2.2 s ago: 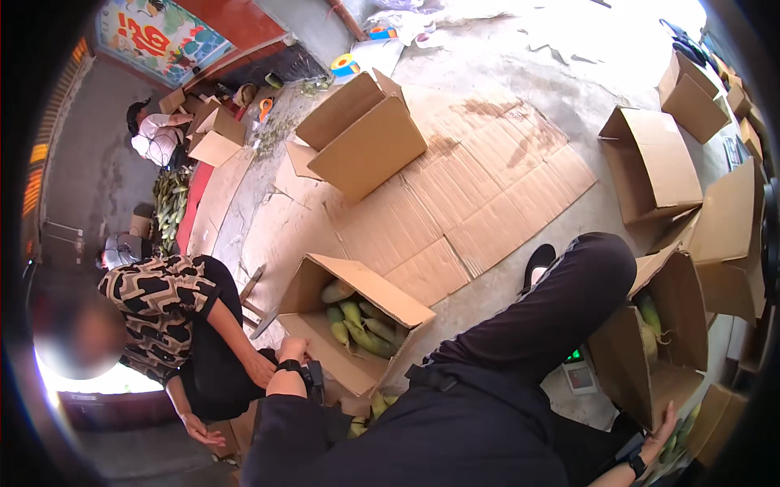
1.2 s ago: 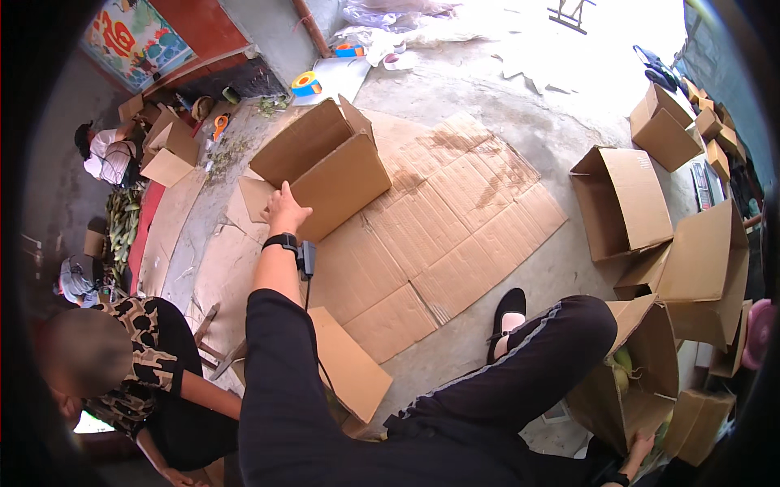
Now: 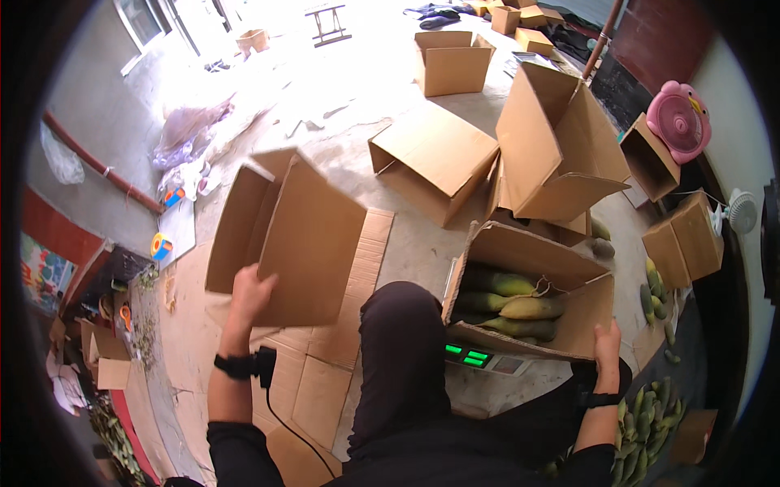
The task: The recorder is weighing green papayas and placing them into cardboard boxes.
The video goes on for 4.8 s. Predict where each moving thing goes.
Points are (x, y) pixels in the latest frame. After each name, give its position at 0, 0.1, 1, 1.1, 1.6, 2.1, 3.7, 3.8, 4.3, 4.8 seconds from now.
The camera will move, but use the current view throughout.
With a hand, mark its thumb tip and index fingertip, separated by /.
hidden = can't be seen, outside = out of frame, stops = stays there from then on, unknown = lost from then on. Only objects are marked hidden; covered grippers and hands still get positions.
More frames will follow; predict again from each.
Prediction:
open cardboard box: (286, 240) (308, 190) (442, 111) stops
cardboard box of green papayas: (530, 295) (526, 295) (513, 303) (515, 300) (519, 294) (466, 239) (293, 448) (286, 450) stops
left hand: (276, 275)/(272, 267) (299, 219)/(295, 217) (469, 185)/(459, 163) (468, 238)/(446, 218) (449, 279)/(442, 288) (354, 233)/(350, 240) (225, 438)/(218, 439) (223, 430)/(217, 433) (281, 418)/(291, 431) (338, 458)/(330, 465)
right hand: (598, 327)/(599, 317) (598, 328)/(598, 317) (593, 331)/(595, 317) (595, 327)/(597, 315) (600, 314)/(605, 318) (565, 253)/(576, 266) (363, 290)/(377, 307) (421, 256)/(433, 276) (535, 265)/(540, 280) (543, 284)/(546, 296)

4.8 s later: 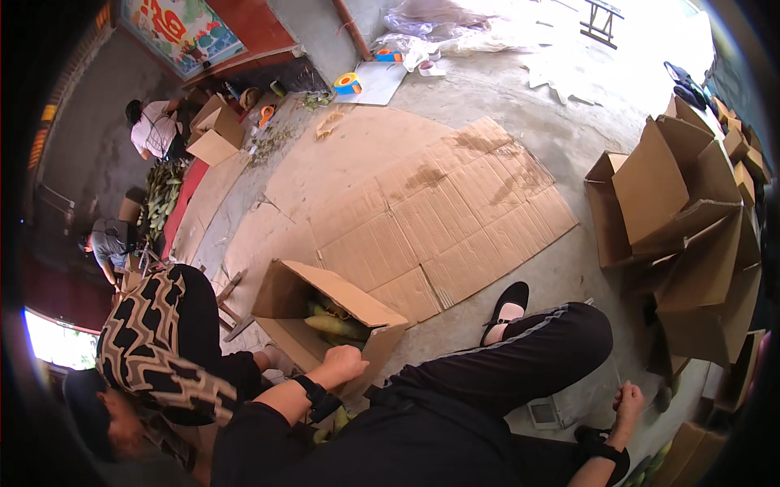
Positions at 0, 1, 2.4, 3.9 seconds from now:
open cardboard box: (707, 292) (707, 292) (654, 347) (604, 353)
left hand: (368, 366)/(353, 365) (521, 280)/(523, 272) (634, 360)/(633, 369) (569, 395)/(577, 392)
right hand: (630, 379)/(623, 390) (598, 385)/(599, 381) (575, 447)/(581, 426) outside

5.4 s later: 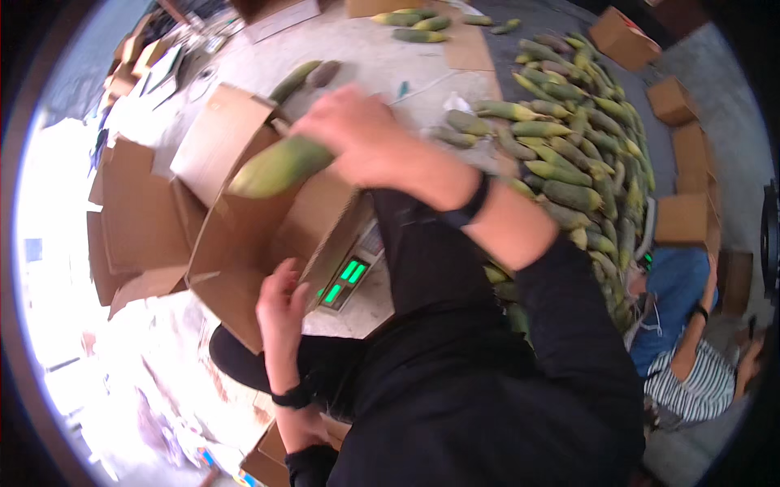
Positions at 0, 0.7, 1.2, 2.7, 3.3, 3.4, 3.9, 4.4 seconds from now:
green papaya: (280, 167) (273, 282) hidden hidden hidden hidden hidden (280, 234)
green papaya: (586, 243) (586, 243) (543, 276) (236, 204) hidden hidden hidden hidden
left hand: (295, 287)/(284, 268) (269, 286)/(259, 288) (285, 300)/(278, 293) (265, 268)/(239, 220) (289, 295)/(290, 274) (291, 296)/(292, 278) (265, 281)/(264, 268) (286, 301)/(283, 284)
right hand: (339, 156)/(309, 136) (307, 215)/(292, 202) (543, 240)/(553, 238) (256, 216)/(262, 165) (289, 256)/(284, 242) (290, 251)/(285, 240) (506, 187)/(510, 179) (522, 256)/(541, 249)

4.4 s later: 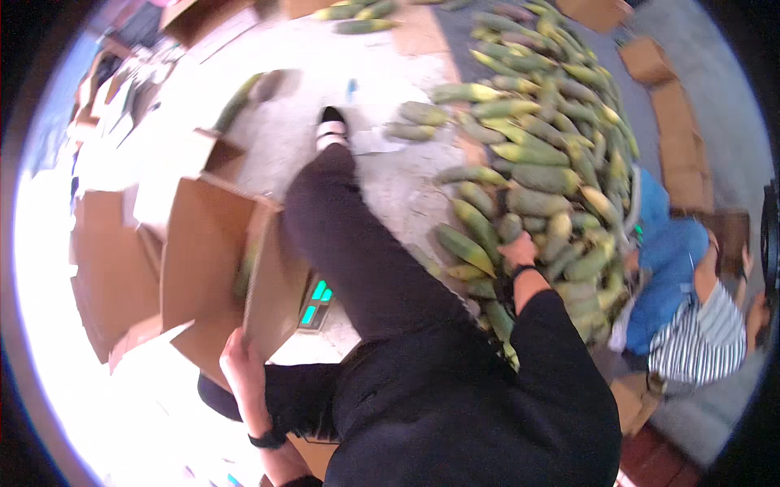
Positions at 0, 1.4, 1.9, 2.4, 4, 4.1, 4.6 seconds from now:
green papaya: (509, 228) (160, 352) (237, 295) hidden hidden hidden hidden
thick green papaya: hidden hidden hidden hidden (292, 64) (218, 169) (247, 278)
left hand: (254, 344)/(248, 327) (208, 330)/(199, 305) (241, 314)/(234, 297) (229, 337)/(225, 320) (221, 317)/(183, 297) (220, 310)/(159, 287) (251, 311)/(226, 285)
right hand: (500, 248)/(520, 237) (213, 299)/(181, 300) (348, 166)/(335, 151) (480, 245)/(483, 235) (271, 151)/(271, 103) (208, 256)/(201, 211) (280, 188)/(273, 182)

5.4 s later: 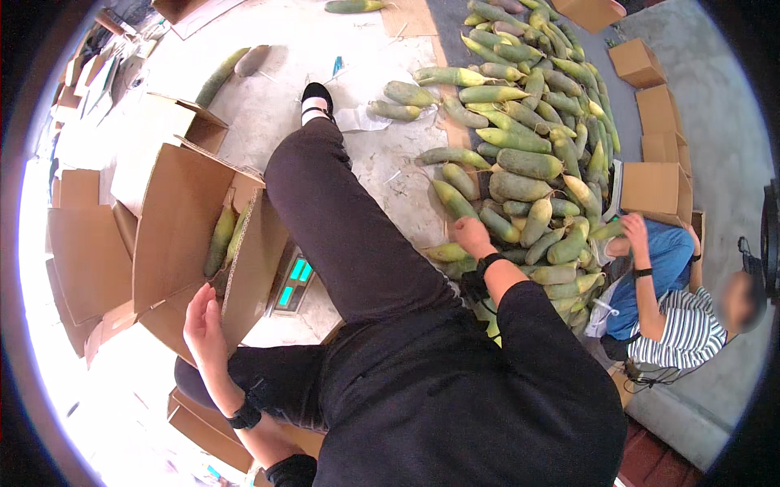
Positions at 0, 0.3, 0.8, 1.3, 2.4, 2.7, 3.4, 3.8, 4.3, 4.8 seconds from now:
long green papaya: (455, 202) (460, 209) (454, 204) (450, 169) (201, 265) (220, 229) (215, 224) stops
pale yellow-green papaya: (536, 223) (536, 223) (536, 223) (536, 223) (536, 223) (536, 223) (543, 209) (527, 207) (450, 120) (174, 235)
left hand: (210, 301)/(204, 284) (204, 303)/(201, 291) (212, 298)/(209, 289) (213, 298)/(206, 286) (209, 308)/(186, 290) (196, 283)/(183, 260) (209, 312)/(204, 301) (212, 307)/(208, 298) (212, 306)/(208, 297) (200, 308)/(195, 294)
right hand: (454, 232)/(455, 228) (472, 241)/(483, 240) (457, 239)/(468, 238) (468, 191)/(467, 195) (209, 224)/(199, 202) (346, 137)/(347, 127) (530, 209)/(551, 204) (517, 217)/(538, 209) (442, 141)/(460, 105) (173, 249)/(151, 232)

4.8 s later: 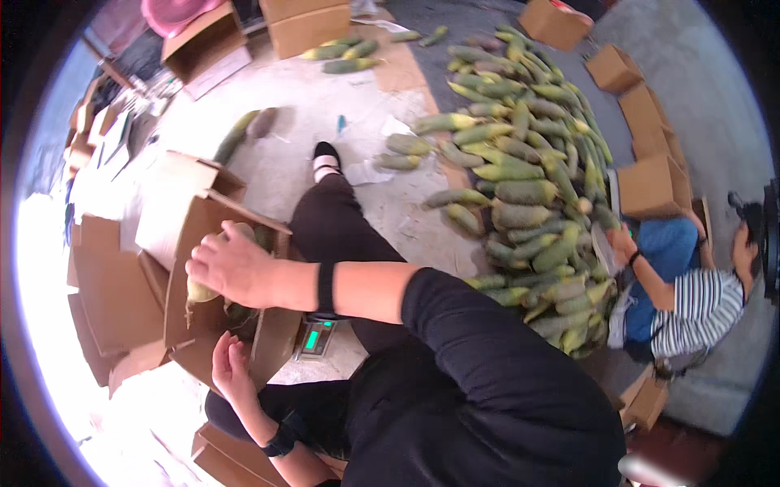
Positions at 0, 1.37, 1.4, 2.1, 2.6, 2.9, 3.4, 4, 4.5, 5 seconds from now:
pale yellow-green papaya: (210, 275) hidden hidden (267, 249) stops
green papaya with yellow tip: hidden (434, 198) (428, 196) (396, 191) stops
thick green papaya: (520, 215) (520, 215) (520, 215) (519, 215) (475, 211) (368, 142) (240, 311) (256, 317) (269, 321) (269, 321)
left hand: (232, 345)/(227, 333) (229, 344)/(225, 336) (230, 344)/(225, 337) (231, 344)/(227, 335) (237, 345)/(231, 335) (217, 343)/(208, 332) (249, 335)/(217, 307) (235, 343)/(224, 326) (238, 345)/(231, 335) (242, 342)/(234, 332)
right hand: (211, 285)/(191, 268) (517, 231)/(522, 216) (521, 227)/(526, 210) (511, 233)/(509, 228) (496, 223)/(492, 202) (404, 151)/(387, 121) (234, 301)/(215, 299) (478, 241)/(477, 233) (475, 264)/(467, 251) (474, 268)/(470, 250)

